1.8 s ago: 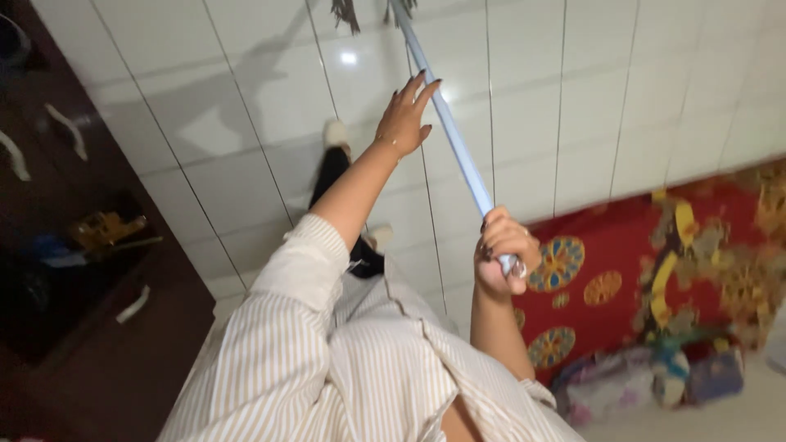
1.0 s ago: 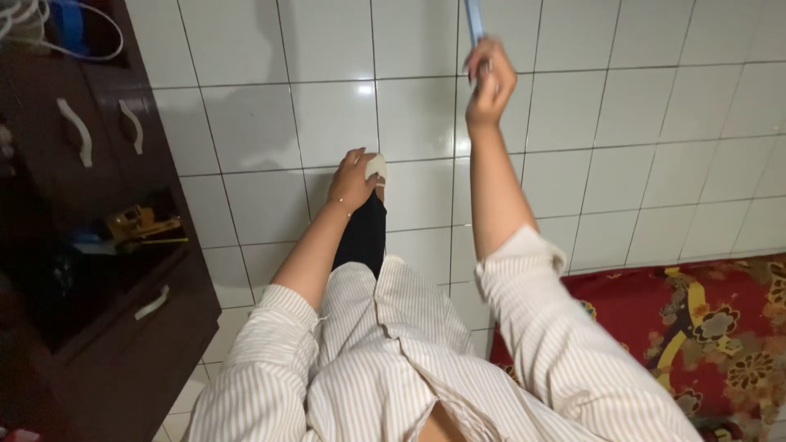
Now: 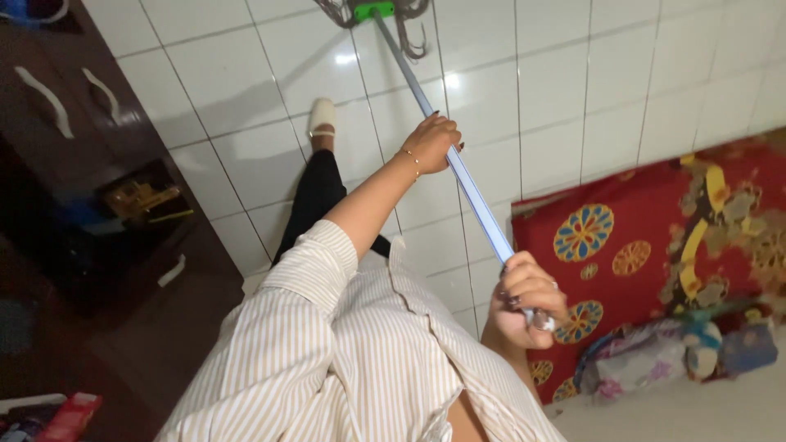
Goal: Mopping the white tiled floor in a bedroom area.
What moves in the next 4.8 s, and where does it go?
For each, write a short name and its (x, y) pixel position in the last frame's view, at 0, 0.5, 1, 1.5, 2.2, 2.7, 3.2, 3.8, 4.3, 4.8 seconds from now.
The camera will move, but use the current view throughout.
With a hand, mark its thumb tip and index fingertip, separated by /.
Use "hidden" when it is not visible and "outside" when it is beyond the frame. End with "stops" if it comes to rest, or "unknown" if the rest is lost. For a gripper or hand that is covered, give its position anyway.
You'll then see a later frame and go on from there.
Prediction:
string mop with light blue handle: (450, 150) outside outside (437, 256) (408, 150) outside outside (358, 292) (334, 264) (256, 23)
left hand: (454, 151)/(451, 150) (354, 4)/outside (335, 125)/(336, 97) (445, 234)/(437, 229) (414, 140)/(413, 142) (277, 41)/(266, 21) (271, 158)/(257, 143) (387, 266)/(377, 256) (356, 240)/(359, 241) (240, 120)/(227, 81)
right hand: (541, 322)/(520, 301) outside (376, 46)/(379, 49) (489, 410)/(488, 387) (489, 303)/(472, 281) outside (331, 95)/(345, 63) (396, 439)/(403, 425) (352, 418)/(351, 429) (296, 91)/(307, 108)

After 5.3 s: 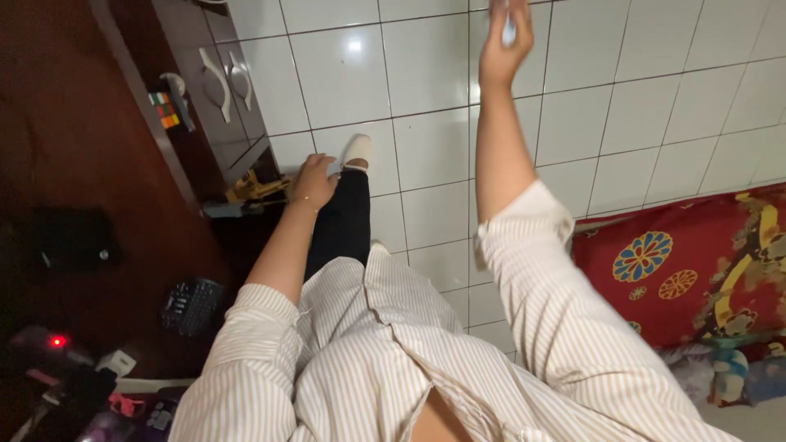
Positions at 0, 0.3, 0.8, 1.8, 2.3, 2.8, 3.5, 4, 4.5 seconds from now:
string mop with light blue handle: (507, 22) (480, 176) (457, 332) outside (383, 2) (463, 295) (421, 256) outside (359, 51)
left hand: (336, 177)/(332, 161) (393, 197)/(393, 175) (458, 293)/(459, 288) (321, 132)/(314, 89) (344, 163)/(339, 126) (432, 253)/(437, 225) (416, 224)/(399, 182) (347, 186)/(327, 144) (364, 188)/(347, 148)
right hand: (502, 28)/(503, 14) (507, 244)/(501, 239) outside outside/(441, 5) (393, 59)/(407, 67) (526, 394)/(532, 396) (489, 341)/(485, 345) outside (390, 100)/(377, 84)

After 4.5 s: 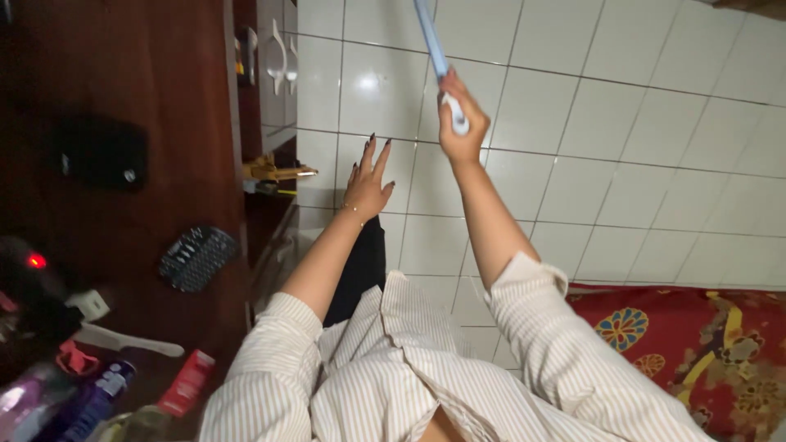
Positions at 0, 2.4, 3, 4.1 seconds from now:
string mop with light blue handle: (436, 52) (394, 21) (430, 294) (484, 330)
left hand: (392, 187)/(388, 144) (367, 204)/(358, 174) (412, 269)/(403, 239) (455, 276)/(451, 284)
right hand: (450, 103)/(444, 85) outside/(375, 11) (453, 375)/(455, 384) outside

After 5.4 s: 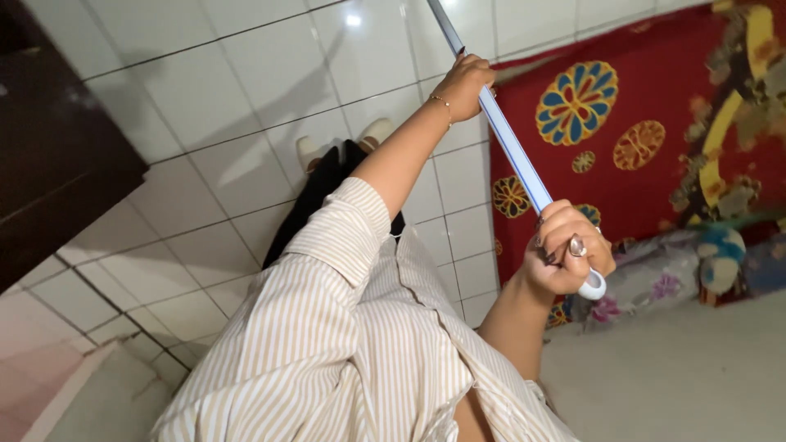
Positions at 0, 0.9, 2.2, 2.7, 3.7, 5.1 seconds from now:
string mop with light blue handle: (497, 119) (206, 89) (216, 69) (190, 90) (360, 74) (533, 78)
left hand: (489, 93)/(483, 94) (204, 39)/(194, 45) (201, 11)/(195, 16) (187, 43)/(178, 54) (343, 44)/(329, 52) (515, 37)/(510, 38)
right hand: (570, 242)/(564, 257) (224, 173)/(248, 177) (229, 141)/(251, 147) (229, 170)/(259, 168) (462, 152)/(475, 132) (588, 191)/(586, 198)

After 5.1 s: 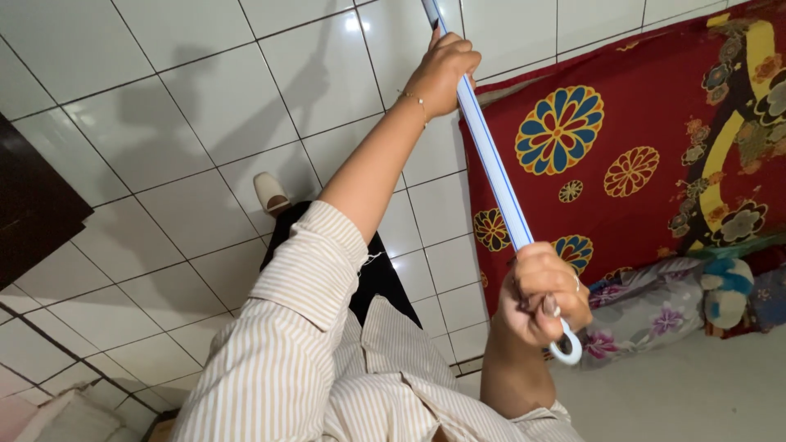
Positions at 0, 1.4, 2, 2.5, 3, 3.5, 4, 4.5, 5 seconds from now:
string mop with light blue handle: (480, 135) (345, 186) (90, 240) (277, 238) (416, 222) (378, 203) (475, 216) (522, 252) (358, 284)
left hand: (468, 77)/(461, 79) (357, 120)/(348, 121) (128, 183)/(121, 194) (271, 170)/(266, 178) (384, 132)/(378, 136) (354, 130)/(349, 129) (457, 143)/(457, 144) (506, 184)/(516, 184) (349, 202)/(344, 208)
right hand: (539, 299)/(539, 302) (400, 395)/(411, 386) (123, 388)/(167, 372) (357, 389)/(373, 380) (477, 361)/(482, 358) (434, 328)/(432, 325) (527, 358)/(520, 361) (557, 408)/(551, 407) outside/(430, 441)

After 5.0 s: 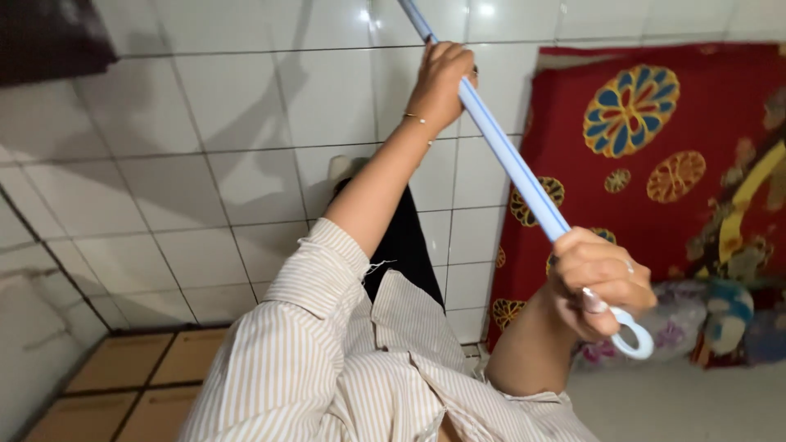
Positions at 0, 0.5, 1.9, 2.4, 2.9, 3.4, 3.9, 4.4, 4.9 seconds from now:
string mop with light blue handle: (494, 135) (269, 125) (344, 118) (508, 205) (584, 269) (548, 246) (321, 194) (300, 199) (313, 195)
left hand: (470, 73)/(464, 76) (228, 41)/(235, 59) unknown
right hand: (587, 295)/(585, 294) (303, 230)/(328, 229) (392, 212)/(402, 223) (587, 331)/(577, 333) (606, 380)/(598, 380) (608, 397)/(606, 394) (385, 320)/(401, 314) (380, 310)/(394, 309) (393, 302)/(403, 306)

